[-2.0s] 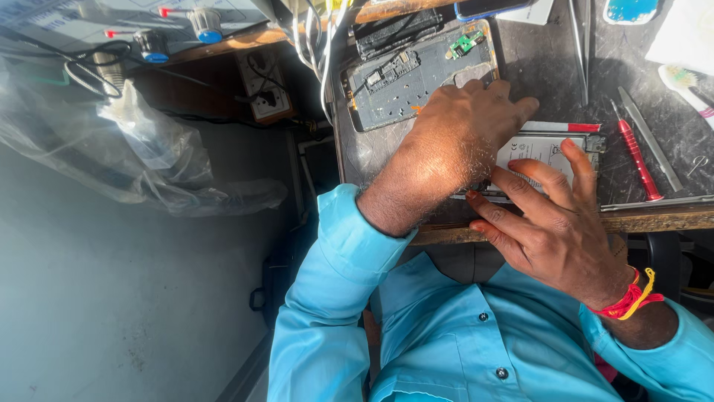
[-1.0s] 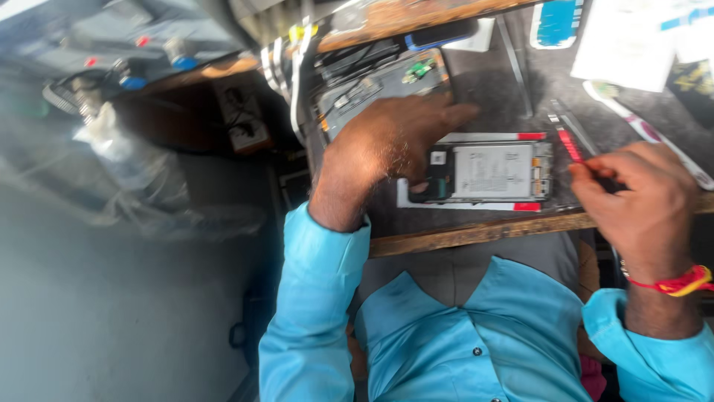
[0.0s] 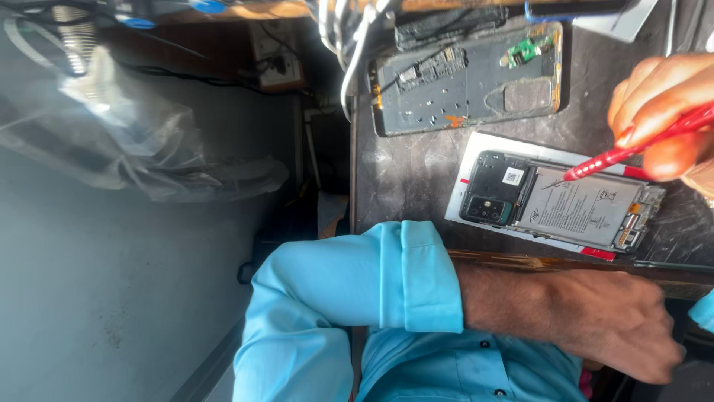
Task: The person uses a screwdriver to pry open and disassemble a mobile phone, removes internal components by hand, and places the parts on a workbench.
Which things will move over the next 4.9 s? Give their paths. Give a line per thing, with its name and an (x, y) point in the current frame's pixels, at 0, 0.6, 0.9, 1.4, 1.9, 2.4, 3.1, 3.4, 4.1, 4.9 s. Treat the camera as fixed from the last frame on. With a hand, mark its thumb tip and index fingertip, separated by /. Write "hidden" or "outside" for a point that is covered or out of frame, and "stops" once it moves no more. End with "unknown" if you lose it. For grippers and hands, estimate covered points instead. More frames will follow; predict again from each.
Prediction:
red precision screwdriver: (627, 148) (631, 155) (692, 112) (571, 110) (501, 141) (494, 142) (531, 119) (516, 113) (479, 122) (545, 90)
left hand: (646, 353)/(656, 361) (630, 352)/(643, 362) (624, 367)/(650, 380) (620, 363)/(651, 370) (611, 356)/(651, 349) (636, 340)/(658, 339) (617, 344)/(646, 341) (614, 344)/(644, 343) (619, 354)/(651, 358) (473, 138)/(494, 22)
right hand: (647, 166)/(629, 142) (668, 139)/(622, 138) outside/(704, 97) (579, 124)/(621, 97) (500, 154)/(517, 136) (494, 149)/(504, 137) (546, 123)/(562, 97) (533, 122)/(537, 102) (499, 140)/(497, 130) (567, 94)/(575, 75)

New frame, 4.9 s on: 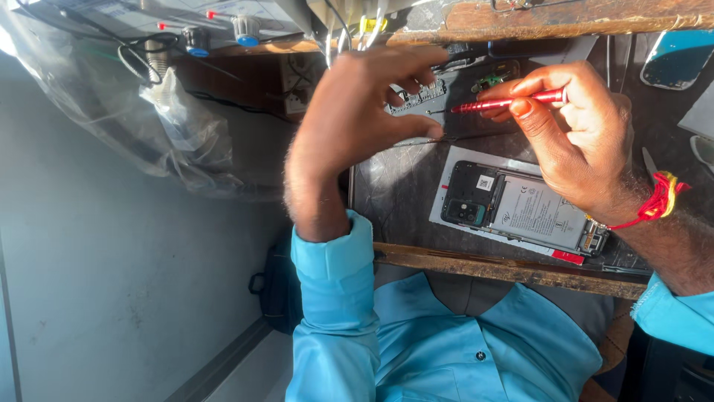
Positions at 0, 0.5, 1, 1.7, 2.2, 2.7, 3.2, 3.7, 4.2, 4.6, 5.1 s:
red precision screwdriver: (502, 103) (533, 79) (570, 60) (561, 74) (551, 83) (563, 92) (550, 91) (534, 102) (517, 113) stops
black plastic phone speaker module: (416, 96) (431, 87) (409, 85) (412, 100) (418, 104) (423, 106) (442, 143) (479, 177) (495, 169) (503, 170) (504, 161)
left hand: (445, 131)/(455, 45) (437, 100)/(444, 72) (416, 89)/(411, 77) (401, 109)/(391, 91) (402, 105)/(397, 94) (410, 109)/(407, 99) (428, 156)/(435, 152) (434, 199)/(448, 190) (469, 193)/(462, 166) (472, 189)/(464, 169) (474, 186)/(465, 159)
right hand: (514, 102)/(520, 90) (555, 83)/(564, 72) (597, 60)/(608, 51) (583, 63)/(589, 61) (569, 67)/(573, 67) (569, 67)/(572, 54) (539, 117)/(549, 80) (544, 102)/(525, 81) (517, 155)/(526, 123) (520, 149)/(528, 129) (529, 137)/(550, 114)

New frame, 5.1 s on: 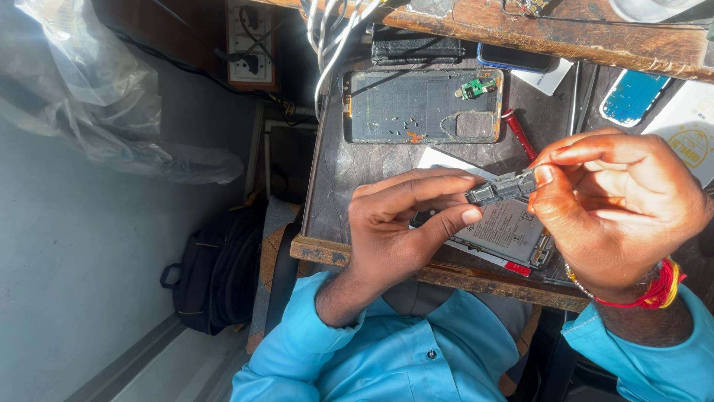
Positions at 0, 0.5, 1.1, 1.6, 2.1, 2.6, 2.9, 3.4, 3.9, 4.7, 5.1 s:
right hand: (542, 170)/(569, 151) (544, 159)/(569, 142) (545, 167)/(564, 131) (546, 161)/(570, 140) (545, 168)/(573, 141) (557, 161)/(578, 139) (525, 180)/(560, 129) (509, 173)/(547, 119) (512, 172)/(546, 119) (507, 172)/(538, 126) (505, 174)/(535, 129)

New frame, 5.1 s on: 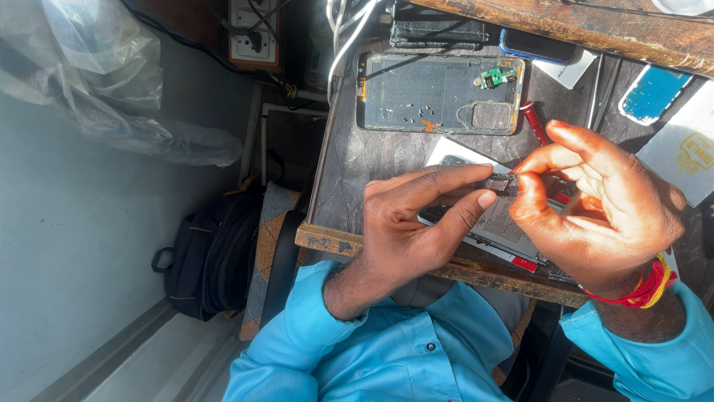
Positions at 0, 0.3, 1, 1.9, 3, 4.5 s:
black plastic phone speaker module: (510, 184) (510, 184) (517, 183) (506, 173) (464, 215) (400, 90)
left hand: (491, 200)/(488, 168) (489, 200)/(488, 169) (482, 196)/(478, 169) (481, 191)/(480, 158) (446, 229)/(438, 210) (398, 87)/(381, 53)
right hand: (524, 167)/(562, 120) (525, 169)/(560, 121) (565, 141)/(587, 104) (525, 169)/(534, 129) (470, 222)/(469, 195) (478, 217)/(492, 152)

